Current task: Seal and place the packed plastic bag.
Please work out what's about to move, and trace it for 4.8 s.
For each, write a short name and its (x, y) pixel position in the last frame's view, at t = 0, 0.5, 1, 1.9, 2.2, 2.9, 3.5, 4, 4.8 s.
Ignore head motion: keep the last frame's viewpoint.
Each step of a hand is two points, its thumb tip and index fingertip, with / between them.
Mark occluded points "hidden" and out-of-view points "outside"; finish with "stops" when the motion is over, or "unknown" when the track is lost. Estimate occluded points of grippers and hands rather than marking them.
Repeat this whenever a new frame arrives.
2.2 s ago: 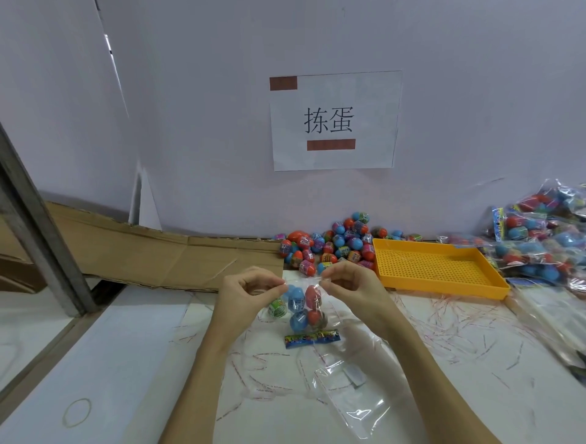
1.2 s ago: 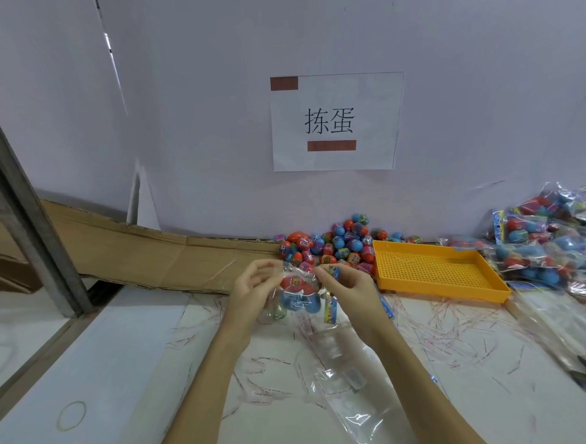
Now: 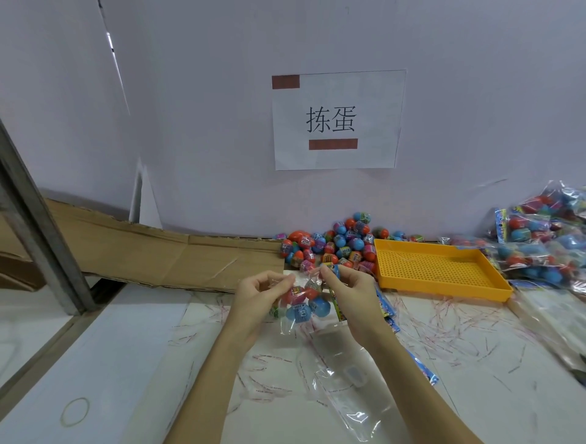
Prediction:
clear bag of red and blue eggs: (307, 301) (312, 300) (313, 305) (298, 292) (293, 292) (288, 295) (304, 320) (296, 290) (302, 299)
left hand: (296, 277)/(296, 282) (295, 282)/(292, 281) (297, 275)/(306, 283) (284, 264)/(284, 279) (276, 259)/(280, 272) (264, 258)/(266, 281) (300, 276)/(304, 284) (296, 272)/(297, 268) (290, 268)/(291, 280)
right hand: (322, 265)/(312, 275) (330, 259)/(327, 282) (328, 258)/(329, 288) (314, 267)/(299, 274) (312, 271)/(299, 277) (300, 280)/(290, 284) (309, 272)/(313, 311) (319, 263)/(300, 283) (320, 267)/(305, 276)

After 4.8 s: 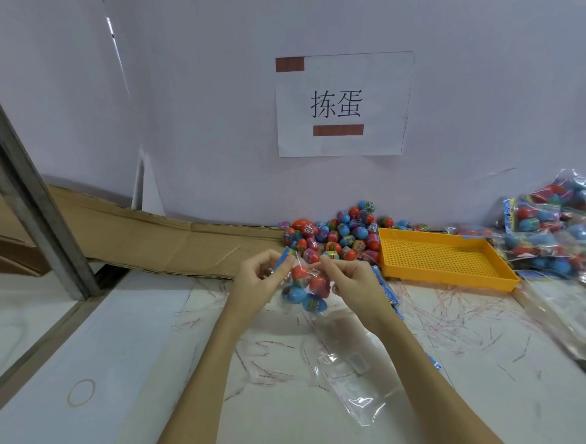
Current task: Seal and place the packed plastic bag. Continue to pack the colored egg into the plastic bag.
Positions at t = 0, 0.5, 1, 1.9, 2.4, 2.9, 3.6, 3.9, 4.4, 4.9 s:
clear bag of red and blue eggs: (305, 287) (295, 300) (312, 279) (297, 306) (476, 165) hidden hidden hidden hidden hidden
clear plastic bag with blue header: hidden hidden hidden hidden (344, 290) (333, 291) (319, 273) (313, 261) (318, 279) (308, 290)
left hand: (293, 255)/(294, 268) (271, 248)/(271, 257) (288, 252)/(293, 271) (296, 261)/(300, 269) (263, 242)/(276, 254) (326, 303)/(325, 294) (296, 255)/(292, 257) (279, 251)/(281, 237) (303, 266)/(307, 262) (310, 271)/(308, 276)
right hand: (323, 255)/(308, 264) (311, 271)/(305, 268) (336, 245)/(329, 244) (312, 268)/(306, 287) (427, 219)/(410, 207) (347, 260)/(342, 265) (337, 250)/(329, 263) (333, 252)/(335, 231) (312, 260)/(317, 234) (322, 259)/(333, 237)

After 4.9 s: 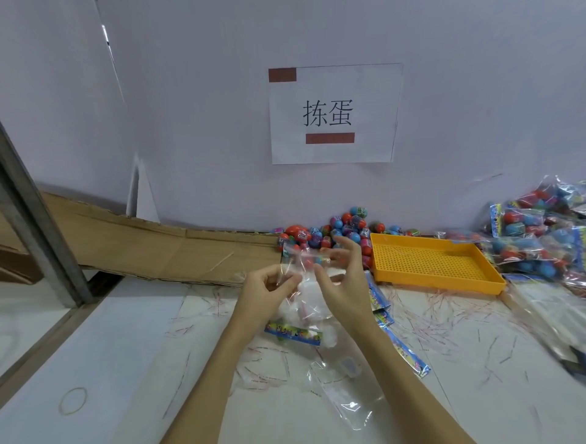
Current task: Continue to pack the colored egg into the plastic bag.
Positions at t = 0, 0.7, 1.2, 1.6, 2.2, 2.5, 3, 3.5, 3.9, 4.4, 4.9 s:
clear plastic bag with blue header: (300, 295) (290, 297) (299, 280) (299, 255) (296, 260) (322, 249) (299, 265) (291, 282) (295, 275) (290, 267) (278, 271)
left hand: (302, 276)/(300, 281) (304, 283)/(291, 286) (291, 267)/(287, 276) (295, 269)/(290, 268) (305, 276)/(275, 293) (254, 250)/(272, 270) (295, 281)/(284, 243) (306, 297)/(303, 253) (304, 294)/(299, 254) (289, 279)/(283, 257) (285, 276)/(273, 269)
right hand: (314, 264)/(325, 242) (300, 274)/(297, 270) (319, 261)/(319, 266) (334, 248)/(320, 253) (315, 262)/(302, 259) (340, 249)/(331, 241) (317, 266)/(305, 257) (301, 271)/(287, 269) (304, 263)/(288, 269) (319, 254)/(305, 262) (334, 277)/(319, 248)

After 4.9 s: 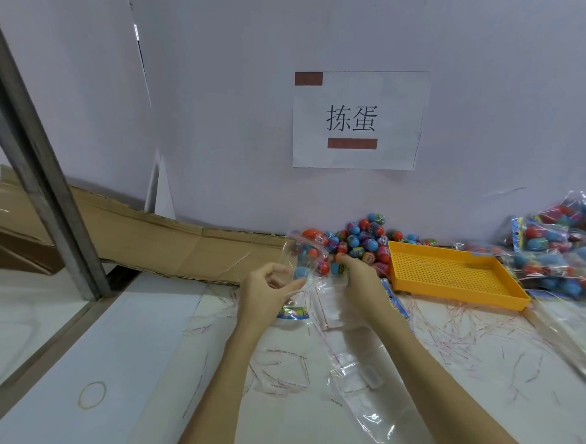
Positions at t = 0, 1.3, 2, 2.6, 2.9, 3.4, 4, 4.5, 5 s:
clear plastic bag with blue header: (299, 275) (301, 280) (305, 277) (282, 272) (290, 270) (300, 272) (305, 275) (306, 282) (306, 291)
blue and green egg: (337, 267) (300, 276) (295, 288) (273, 278) (285, 274) (292, 283) (296, 283) (290, 286) (296, 293)
pinkish red egg: hidden hidden hidden (322, 266) (327, 259) (333, 248) (317, 272) (308, 280) (313, 294)
left hand: (306, 280)/(292, 272) (313, 283)/(307, 266) (328, 293)/(308, 255) (304, 271)/(273, 254) (307, 275)/(280, 252) (305, 288)/(302, 266) (321, 288)/(310, 258) (319, 286)/(315, 261) (333, 301)/(321, 262)
right hand: (352, 284)/(337, 253) (306, 277)/(305, 267) (304, 274)/(296, 271) (336, 265)/(322, 256) (326, 261)/(324, 250) (344, 245)/(342, 235) (326, 268)/(318, 255) (322, 263)/(314, 267) (314, 279)/(304, 280)

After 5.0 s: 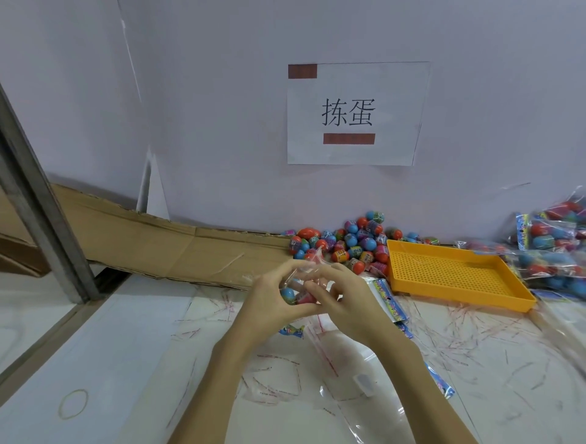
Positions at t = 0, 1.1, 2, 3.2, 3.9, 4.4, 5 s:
clear plastic bag with blue header: (299, 294) (286, 271) (273, 274) (292, 274) (276, 276) (283, 281) (295, 279)
blue and green egg: (287, 296) (271, 285) (270, 285) hidden hidden hidden hidden
pinkish red egg: (306, 297) (283, 283) (285, 282) hidden (284, 292) (292, 302) (298, 305)
orange-red wrapped egg: hidden hidden (318, 258) (289, 276) (265, 272) (276, 278) (288, 280)
left hand: (327, 304)/(314, 263) (301, 281)/(288, 281) (298, 284)/(285, 268) (308, 284)/(300, 263) (284, 266)/(275, 274) (301, 276)/(285, 277) (311, 283)/(295, 270)
right hand: (306, 281)/(296, 282) (314, 265)/(308, 259) (319, 257)/(319, 255) (303, 271)/(298, 265) (334, 264)/(326, 251) (353, 263)/(356, 255) (326, 249)/(345, 237)

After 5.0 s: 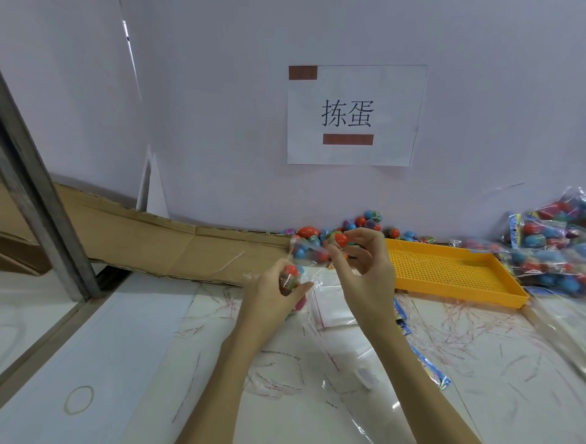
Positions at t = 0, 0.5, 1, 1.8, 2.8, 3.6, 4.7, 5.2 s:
clear plastic bag with blue header: (297, 276) (297, 274) (297, 276) (297, 269) (301, 284) (308, 298) (315, 319) (316, 325)
blue and green egg: hidden hidden hidden hidden (290, 301) (302, 315) (314, 331) (313, 337)
pinkish red egg: (299, 302) hidden hidden hidden (310, 300) (321, 313) (331, 335) (332, 335)
orange-red wrapped egg: (290, 277) (289, 276) (293, 279) (290, 273) (291, 278) (297, 292) (311, 307) (311, 311)
orange-red wrapped egg: (338, 241) (312, 263) (310, 269) (307, 267) (307, 275) (314, 288) (321, 307) (324, 313)
left hand: (313, 280)/(296, 268) (312, 279)/(299, 269) (318, 279)/(311, 260) (316, 276)/(303, 254) (294, 256)/(297, 259) (287, 260)/(295, 263) (306, 273)/(312, 269) (309, 281)/(315, 278)
right hand: (327, 246)/(347, 235) (311, 269)/(310, 254) (311, 271)/(312, 262) (312, 274)/(307, 262) (321, 265)/(315, 271) (331, 266)/(327, 271) (315, 273)/(312, 264) (317, 277)/(314, 275)

